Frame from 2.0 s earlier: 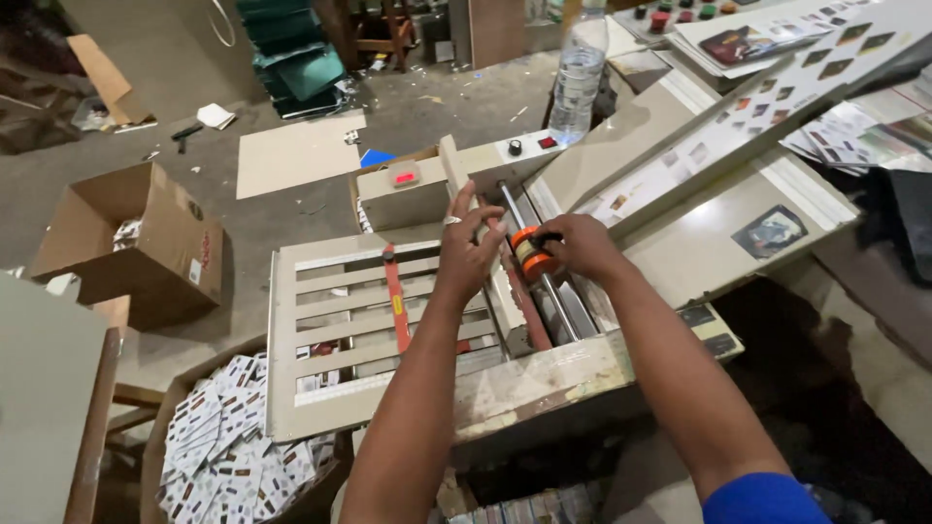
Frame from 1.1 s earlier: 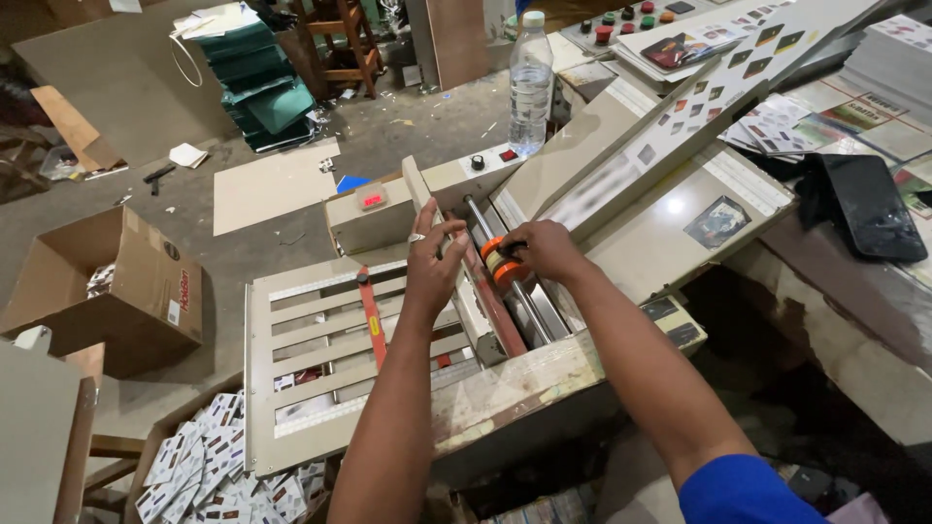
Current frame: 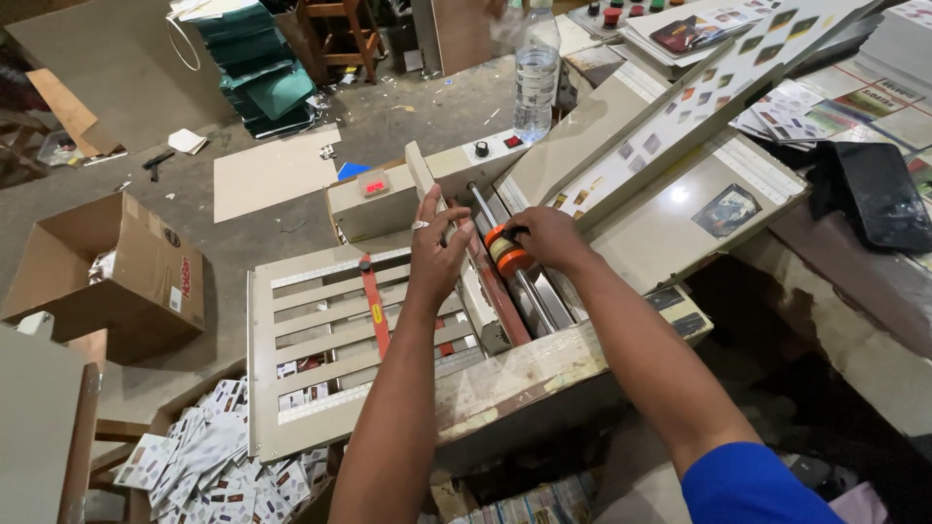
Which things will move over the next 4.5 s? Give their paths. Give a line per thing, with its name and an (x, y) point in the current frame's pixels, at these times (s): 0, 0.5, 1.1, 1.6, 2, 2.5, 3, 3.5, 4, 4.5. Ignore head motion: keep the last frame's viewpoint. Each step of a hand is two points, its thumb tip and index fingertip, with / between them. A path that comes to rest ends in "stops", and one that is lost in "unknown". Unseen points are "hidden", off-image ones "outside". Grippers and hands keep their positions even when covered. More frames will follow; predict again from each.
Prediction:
small black tool: (514, 231) (514, 230) (513, 229) (512, 230) (514, 231) (515, 213) (520, 237) (513, 236) stops

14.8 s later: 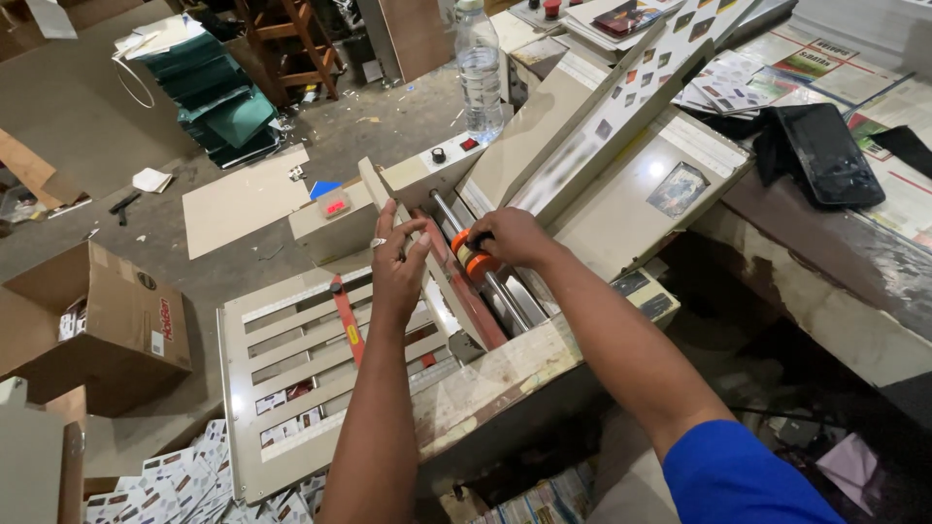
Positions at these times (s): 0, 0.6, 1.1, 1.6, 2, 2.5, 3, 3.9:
left hand: (430, 235)/(427, 219) (436, 241)/(431, 222) (441, 243)/(435, 226) (441, 241)/(438, 225) (440, 240)/(436, 225) (438, 240)/(413, 204) (436, 240)/(415, 206) (433, 245)/(412, 212)

